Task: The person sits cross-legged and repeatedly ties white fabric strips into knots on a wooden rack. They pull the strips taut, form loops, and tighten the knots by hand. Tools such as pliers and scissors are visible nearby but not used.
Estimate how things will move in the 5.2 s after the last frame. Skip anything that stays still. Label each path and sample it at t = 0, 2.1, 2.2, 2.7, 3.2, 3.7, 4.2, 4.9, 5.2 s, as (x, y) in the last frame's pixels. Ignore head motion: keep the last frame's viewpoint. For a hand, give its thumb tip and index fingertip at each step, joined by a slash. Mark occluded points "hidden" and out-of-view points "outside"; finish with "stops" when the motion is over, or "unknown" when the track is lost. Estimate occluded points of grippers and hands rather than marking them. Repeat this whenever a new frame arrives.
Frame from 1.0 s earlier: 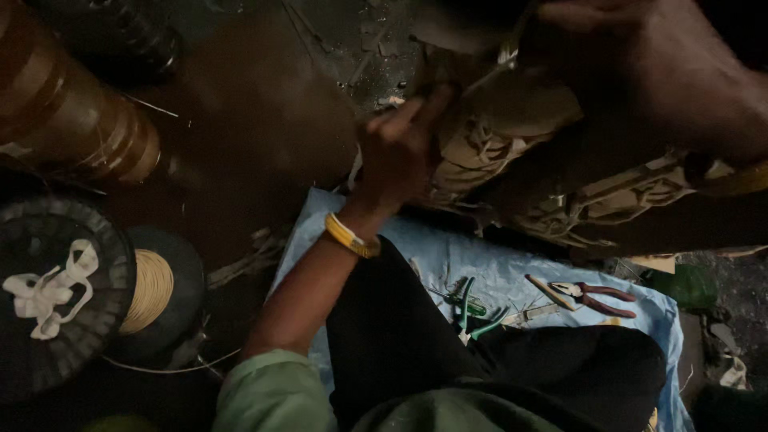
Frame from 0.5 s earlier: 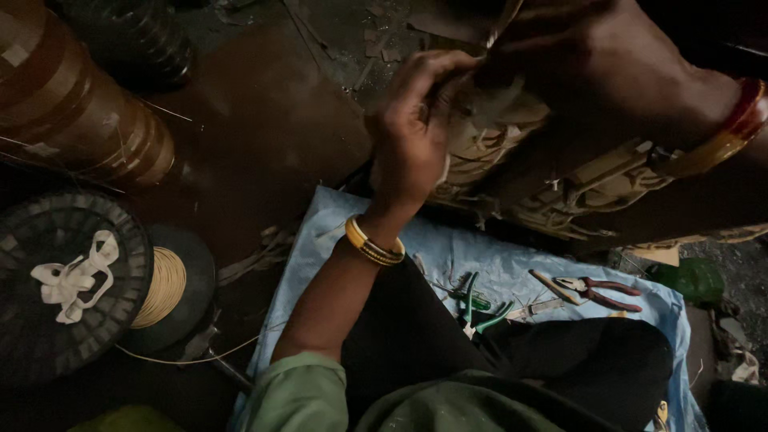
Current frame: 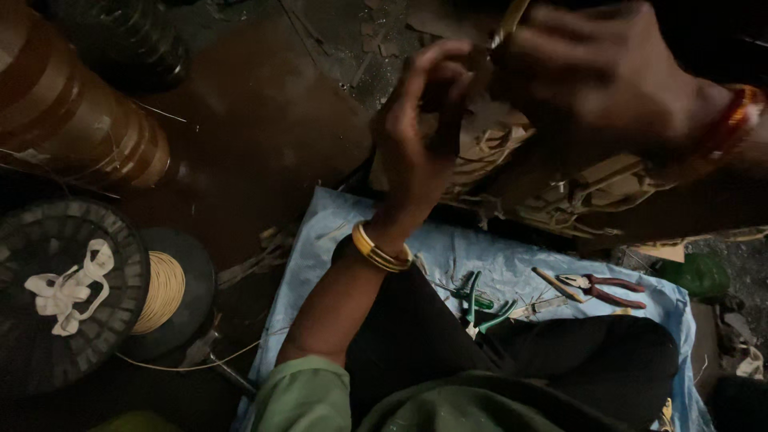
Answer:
green-handled cutting pliers: (479, 319) (459, 308) (467, 292) (504, 120) (528, 93) (517, 90) (523, 86) (475, 212) (461, 248)
white fabric strip: (485, 58) hidden (425, 126) (425, 136) (440, 131) (446, 130) (448, 127) (428, 133) (452, 206)
right hand: (517, 118)/(506, 72) (477, 304)/(462, 285) (476, 297)/(467, 280) (521, 155)/(507, 121) (544, 132)/(544, 89) (548, 133)/(541, 85) (522, 116)/(522, 80) unknown

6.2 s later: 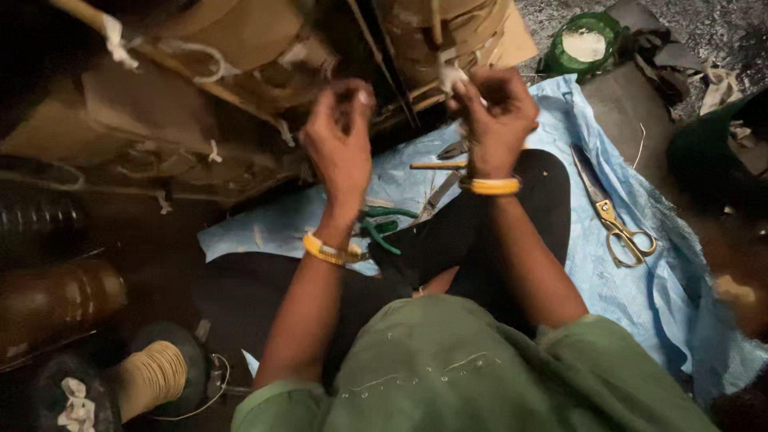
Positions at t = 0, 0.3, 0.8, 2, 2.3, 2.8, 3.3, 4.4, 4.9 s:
white fabric strip: (454, 79) (387, 45) (419, 99) (420, 109) (424, 64) (403, 79) (406, 85) (410, 92) (402, 101)
left hand: (364, 102)/(361, 93) (366, 80)/(356, 69) (392, 74)/(375, 61) (398, 63)/(379, 51) (416, 63)/(390, 46) (407, 105)/(391, 94) (408, 98)/(407, 91) (378, 103)/(382, 87) (381, 115)/(395, 130)
right hand: (461, 83)/(468, 78) (403, 59)/(402, 47) (411, 61)/(410, 49) (416, 58)/(412, 50) (421, 67)/(412, 48) (420, 82)/(421, 65) (419, 101)/(418, 95) (443, 71)/(443, 86) (444, 112)/(444, 102)

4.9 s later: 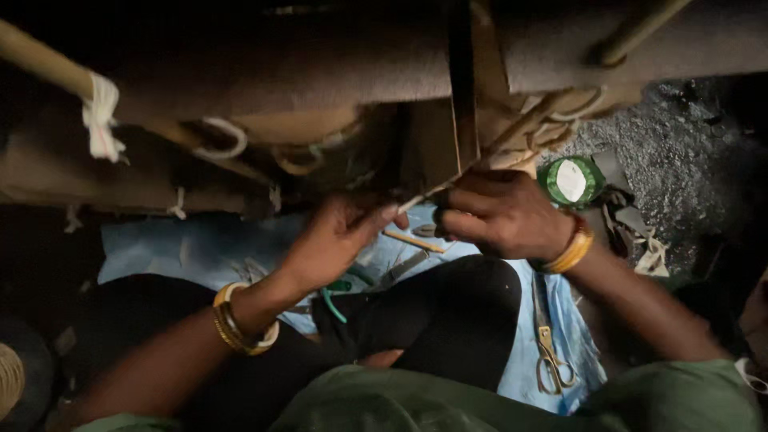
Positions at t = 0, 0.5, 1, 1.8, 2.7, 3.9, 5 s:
green-handled cutting pliers: (335, 292) (335, 292) (335, 292) (335, 292) (335, 292) (318, 282) (446, 219)
white fabric strip: (414, 202) (417, 206) (421, 202) (451, 194) (441, 223) (426, 185) (417, 275)
left hand: (389, 209)/(395, 223) (397, 227)/(402, 224) (412, 207)/(414, 197) (420, 216)/(435, 191) (427, 235)/(433, 228) (433, 187)/(421, 168) (419, 197)/(424, 216)
right hand: (452, 230)/(456, 221) (453, 232)/(447, 207) (452, 215)/(440, 206) (450, 227)/(444, 221) (458, 252)/(446, 251) (331, 284)/(334, 260) (443, 224)/(441, 196)

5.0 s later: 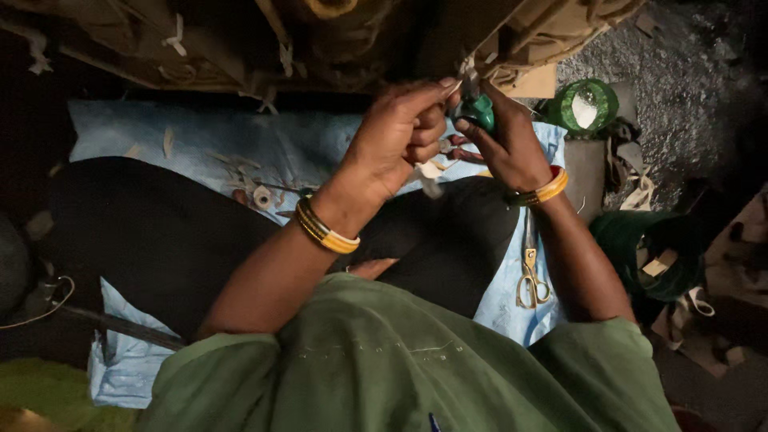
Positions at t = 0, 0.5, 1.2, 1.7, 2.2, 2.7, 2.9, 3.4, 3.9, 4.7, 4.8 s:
green-handled cutting pliers: (475, 106) (448, 128) (398, 188) stops
white fabric strip: (431, 172) (404, 171) (415, 156) (437, 105) (411, 114) (415, 114) (449, 121) (447, 107) (444, 92) (410, 109) (411, 112)
left hand: (444, 84)/(446, 107) (398, 111)/(397, 132) (401, 149)/(402, 130) (495, 123)/(445, 45) unknown
right hand: (459, 126)/(460, 95) (450, 153)/(450, 118) (430, 151)/(414, 153) (435, 94)/(423, 103) (407, 96)/(401, 104) (405, 97)/(399, 109) (428, 108)/(421, 113) (465, 57)/(461, 37) (448, 90)/(438, 95) (414, 69)/(418, 82) (414, 68)/(414, 83)

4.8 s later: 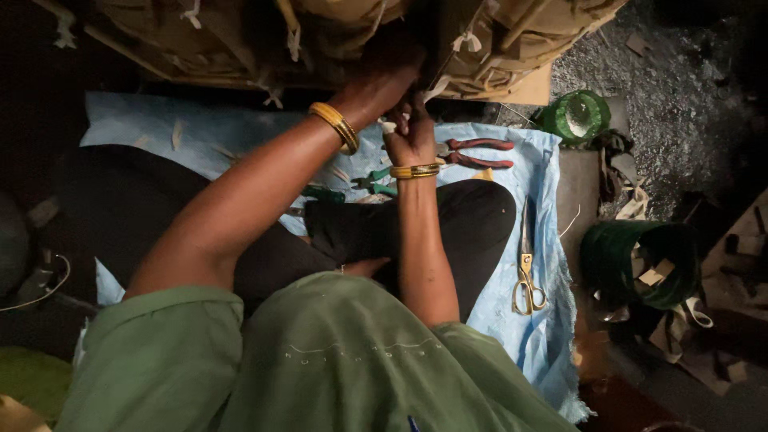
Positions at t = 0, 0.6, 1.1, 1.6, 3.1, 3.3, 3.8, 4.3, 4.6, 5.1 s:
white fabric strip: (410, 110) (432, 92) (430, 108) (423, 105) (425, 101) (426, 99) (426, 109) (421, 109) (418, 115) (426, 105)
left hand: (424, 55)/(424, 49) (424, 92)/(421, 79) (428, 115)/(428, 104) (419, 108)/(421, 102) (418, 109)/(413, 109) (415, 114)/(415, 111) (420, 114)/(423, 120) (403, 122)/(407, 136) (390, 117)/(395, 121) (418, 140)/(423, 127)
right hand: (414, 69)/(414, 83) (444, 81)/(441, 69) (425, 100)/(432, 79) (426, 104)/(421, 100) (430, 110)/(434, 90) (429, 106)/(425, 92) (431, 124)/(424, 129) (443, 143)/(439, 132) (452, 142)/(443, 138) (439, 136)/(432, 116)

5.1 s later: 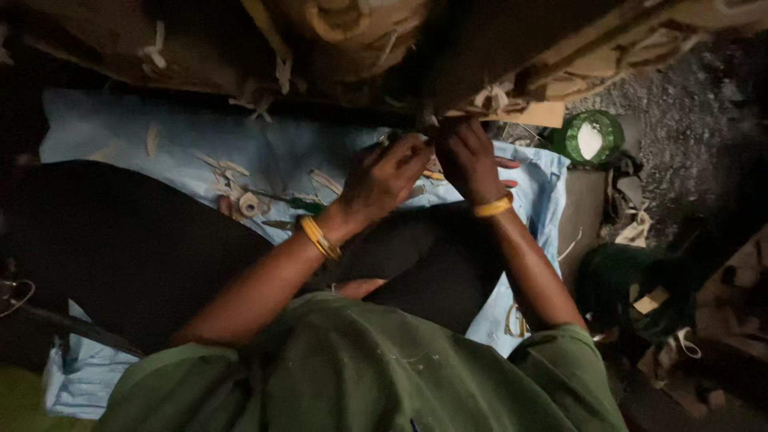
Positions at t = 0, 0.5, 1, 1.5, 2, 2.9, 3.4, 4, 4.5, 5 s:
green-handled cutting pliers: (390, 201) (390, 201) (390, 201) (390, 201) (390, 201) (430, 180) (452, 168) (458, 141) (478, 131) (386, 186)
white fabric strip: (431, 124) (448, 156) (441, 117) (442, 126) (434, 135) (447, 121) (434, 108) (417, 159) (433, 154) hidden
left hand: (420, 165)/(427, 151) (414, 135)/(418, 128) (414, 130)/(425, 112) (404, 130)/(424, 112) (427, 141)/(440, 139) (456, 116)/(423, 113) (431, 116)/(426, 96) (419, 134)/(427, 144) (449, 165)/(455, 129) (182, 124)/(170, 111)
right hand: (442, 155)/(436, 134) (441, 143)/(441, 131) (436, 156)/(425, 145) (450, 165)/(461, 146) (426, 169)/(421, 162) (379, 188)/(380, 179) (461, 171)/(468, 160) (457, 161)/(450, 128) (460, 137)/(464, 109) (405, 189)/(402, 165)

